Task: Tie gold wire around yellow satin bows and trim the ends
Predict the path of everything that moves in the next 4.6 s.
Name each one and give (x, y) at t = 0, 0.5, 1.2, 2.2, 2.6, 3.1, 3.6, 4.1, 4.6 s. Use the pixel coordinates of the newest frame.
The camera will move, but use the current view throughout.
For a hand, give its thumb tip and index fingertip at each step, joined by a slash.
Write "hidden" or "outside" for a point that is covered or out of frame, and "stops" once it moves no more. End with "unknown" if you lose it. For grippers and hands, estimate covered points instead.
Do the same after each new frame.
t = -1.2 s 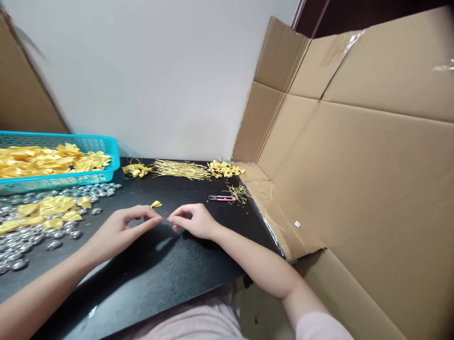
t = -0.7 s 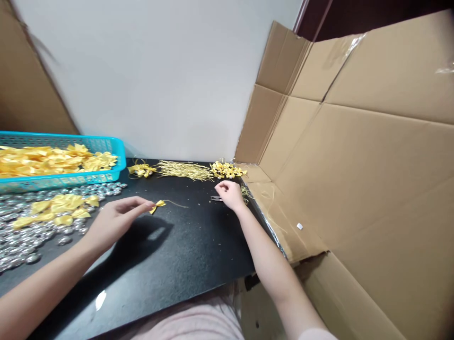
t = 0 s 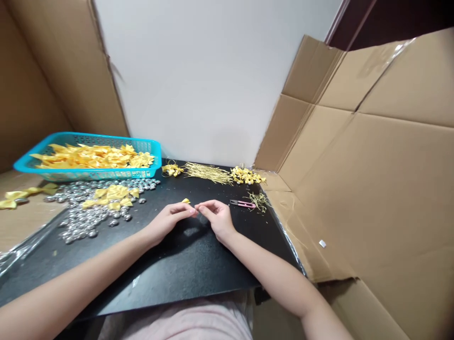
thin gold wire strand: (196, 209) (201, 214) (286, 202) (284, 202) (284, 203) (290, 213) (290, 206) stops
left hand: (195, 212)/(194, 218) (200, 214)/(198, 223) (191, 204)/(185, 208) (181, 208)/(179, 200) (185, 208)/(184, 208) (190, 209)/(189, 208) (203, 190)/(206, 190) (168, 162)/(169, 159) (171, 154)/(170, 158)
right hand: (198, 208)/(200, 207) (199, 208)/(205, 208) (292, 194)/(294, 192) (285, 197)/(287, 198) (288, 201)/(289, 203) (297, 194)/(296, 193) (252, 180)/(256, 177) (251, 175)/(252, 175) (199, 174)/(197, 174)

